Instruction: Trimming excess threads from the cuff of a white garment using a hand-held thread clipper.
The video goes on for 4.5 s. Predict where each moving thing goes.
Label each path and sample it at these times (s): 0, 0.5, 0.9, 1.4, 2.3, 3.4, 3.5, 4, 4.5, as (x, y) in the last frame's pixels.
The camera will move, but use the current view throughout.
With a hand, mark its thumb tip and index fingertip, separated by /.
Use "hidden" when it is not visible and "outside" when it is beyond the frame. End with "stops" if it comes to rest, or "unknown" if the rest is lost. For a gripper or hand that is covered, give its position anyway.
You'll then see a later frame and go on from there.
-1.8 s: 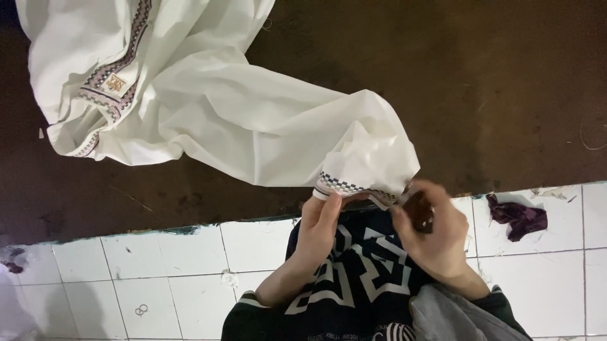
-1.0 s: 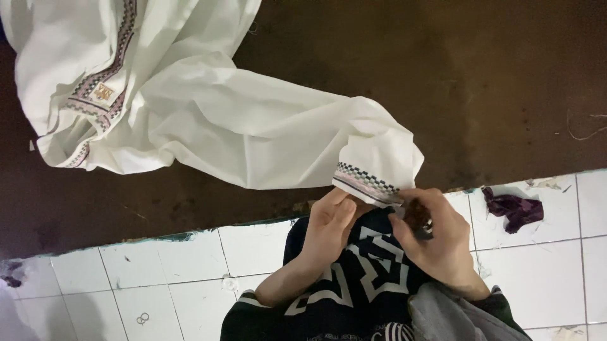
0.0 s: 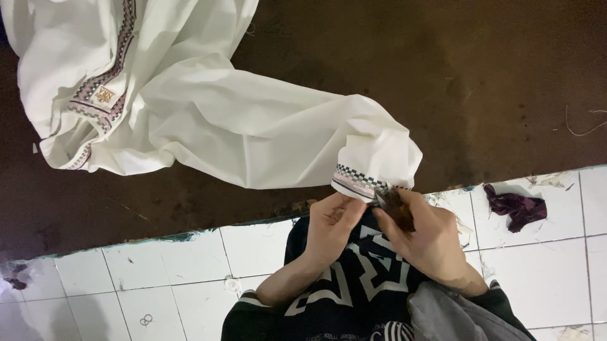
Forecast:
brown-handled metal thread clipper: (395, 207) (395, 206) (388, 201) (401, 215) (392, 208) (382, 197) (382, 198) (389, 195) (390, 192)
left hand: (361, 202)/(371, 192) (361, 200)/(366, 189) (359, 198)/(366, 184) (353, 191)/(365, 191) (354, 197)/(358, 179) (358, 194)/(356, 174) (358, 195)/(357, 174) (368, 193)/(370, 168) (362, 188)/(372, 170)
right hand: (379, 217)/(398, 192) (382, 213)/(389, 199) (390, 207)/(379, 210) (388, 219)/(396, 210) (376, 211)/(389, 202) (377, 204)/(373, 206) (380, 203)/(369, 211) (383, 200)/(385, 190) (375, 195)/(393, 183)

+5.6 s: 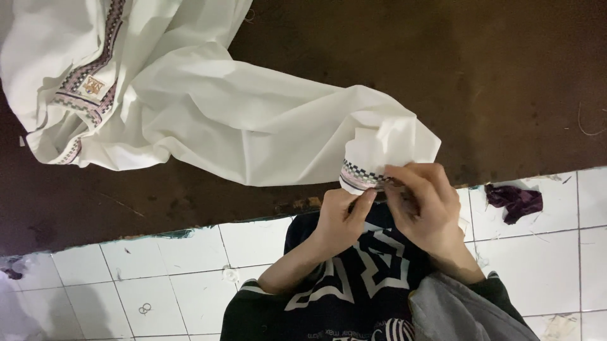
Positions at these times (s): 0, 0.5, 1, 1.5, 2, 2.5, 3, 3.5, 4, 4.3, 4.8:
white garment with patterned trim: (193, 99) (192, 98) (188, 100) (189, 100) (182, 100) (185, 98) (182, 98) (180, 101) (181, 104) stops
brown-handled metal thread clipper: (403, 199) (404, 214) (390, 217) (385, 225) (379, 200) (373, 192) (368, 189) (364, 188) (363, 197) (364, 199) (404, 212)
left hand: (367, 193)/(380, 185) (367, 198)/(372, 178) (359, 204)/(345, 160) (352, 197)/(347, 193) (352, 201)/(356, 190) (342, 194)/(349, 182) (338, 190)/(345, 200) (337, 189)/(344, 200) (332, 192)/(338, 210) (334, 196)/(334, 209) (335, 194)/(344, 190)
right hand: (393, 178)/(389, 167) (386, 196)/(380, 198) (383, 207)/(373, 203) (375, 221)/(370, 212) (373, 202)/(373, 183) (364, 191)/(376, 181) (363, 195)/(363, 174) (364, 192)/(363, 179) (364, 203)/(362, 184) (361, 204)/(369, 189) (380, 217)/(387, 200)

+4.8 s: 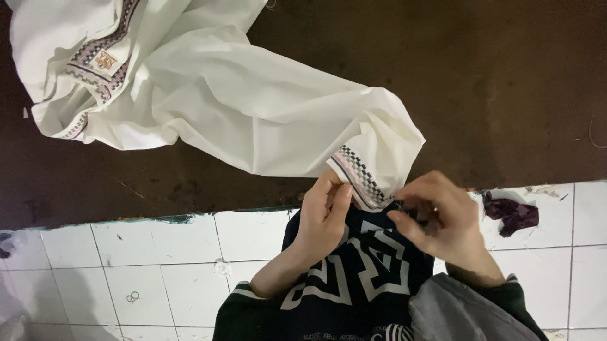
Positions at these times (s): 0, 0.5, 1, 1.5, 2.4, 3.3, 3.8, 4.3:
brown-handled metal thread clipper: (416, 210) (397, 222) (398, 217) (397, 217) (410, 213) (398, 238) (406, 216) (402, 217)
left hand: (347, 187)/(356, 184) (356, 192)/(359, 193) (364, 194)/(365, 184) (370, 191)/(369, 175) (376, 196)/(369, 178) (370, 190)/(373, 176) (366, 192)/(372, 165) (360, 179)/(364, 204)
right hand: (391, 214)/(399, 196) (382, 225)/(399, 215) (386, 225)/(401, 218) (384, 228)/(397, 213) (398, 189)/(389, 189) (396, 225)/(391, 236) (386, 197)/(380, 194) (376, 211)/(382, 208)

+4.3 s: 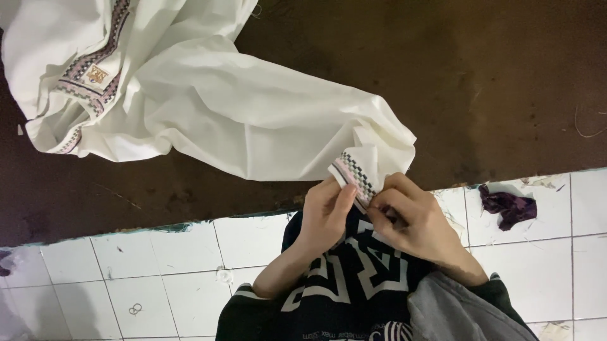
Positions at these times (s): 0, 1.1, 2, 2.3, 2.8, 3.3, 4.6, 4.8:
brown-handled metal thread clipper: (395, 217) (402, 201) (430, 210) (398, 226) (407, 227) (397, 212) (403, 204) (401, 203)
left hand: (351, 181)/(357, 206) (367, 203)/(370, 175) (357, 195)/(331, 143) (362, 199)/(347, 154) (364, 195)/(366, 176) (369, 202)/(371, 181) (334, 198)/(315, 177) (348, 195)/(330, 167)
right hand: (369, 212)/(374, 209) (396, 201)/(406, 190) (397, 216)/(408, 190) (373, 200)/(371, 198) (391, 233)/(400, 211) (384, 223)/(398, 210) (381, 210)/(384, 183) (376, 195)/(382, 175)

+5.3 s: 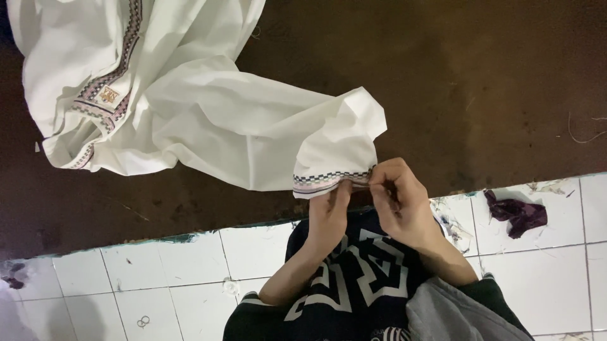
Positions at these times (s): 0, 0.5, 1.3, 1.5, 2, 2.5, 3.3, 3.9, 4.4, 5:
brown-handled metal thread clipper: (393, 195) (378, 231) (385, 200) (388, 221) (387, 210) (392, 205) (387, 203) (390, 208) (383, 196) (391, 211)
left hand: (348, 189)/(339, 158) (340, 191)/(325, 156) (344, 194)/(318, 158) (341, 193)/(322, 159) (340, 197)/(317, 163) (359, 201)/(327, 165) (359, 205)/(321, 166) (336, 195)/(317, 160) (352, 198)/(329, 163) (352, 199)/(326, 160)
right hand: (377, 184)/(371, 183) (372, 238)/(365, 216) (372, 207)/(378, 190) (376, 233)/(372, 214) (371, 218)/(387, 197) (384, 207)/(379, 198) (374, 211)/(386, 193) (374, 216)/(384, 197) (372, 207)/(378, 190) (372, 230)/(378, 209)

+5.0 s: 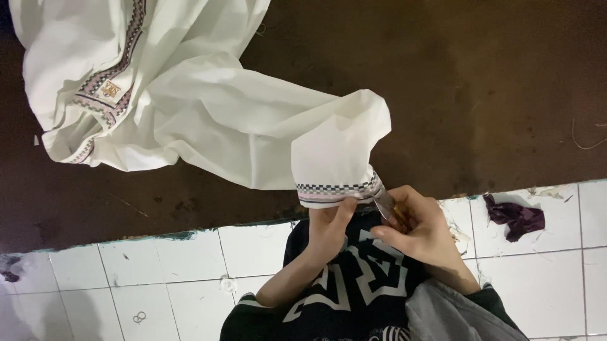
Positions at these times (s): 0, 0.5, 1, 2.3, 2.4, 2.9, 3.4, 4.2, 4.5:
brown-handled metal thread clipper: (394, 212) (436, 238) (398, 207) (400, 202) (398, 200) (416, 226) (425, 202) (386, 201) (388, 256)
left hand: (354, 199)/(329, 160) (350, 195)/(330, 162) (354, 201)/(321, 166) (357, 198)/(325, 160) (363, 205)/(330, 163) (340, 197)/(335, 160) (358, 209)/(353, 177) (359, 195)/(359, 185) (336, 191)/(344, 170)
right hand: (374, 231)/(381, 210) (442, 259)/(418, 251) (379, 215)/(394, 193) (384, 209)/(396, 192) (383, 210)/(395, 193) (401, 241)/(396, 210) (392, 188)/(386, 193) (371, 193)/(365, 189) (379, 273)/(374, 246)

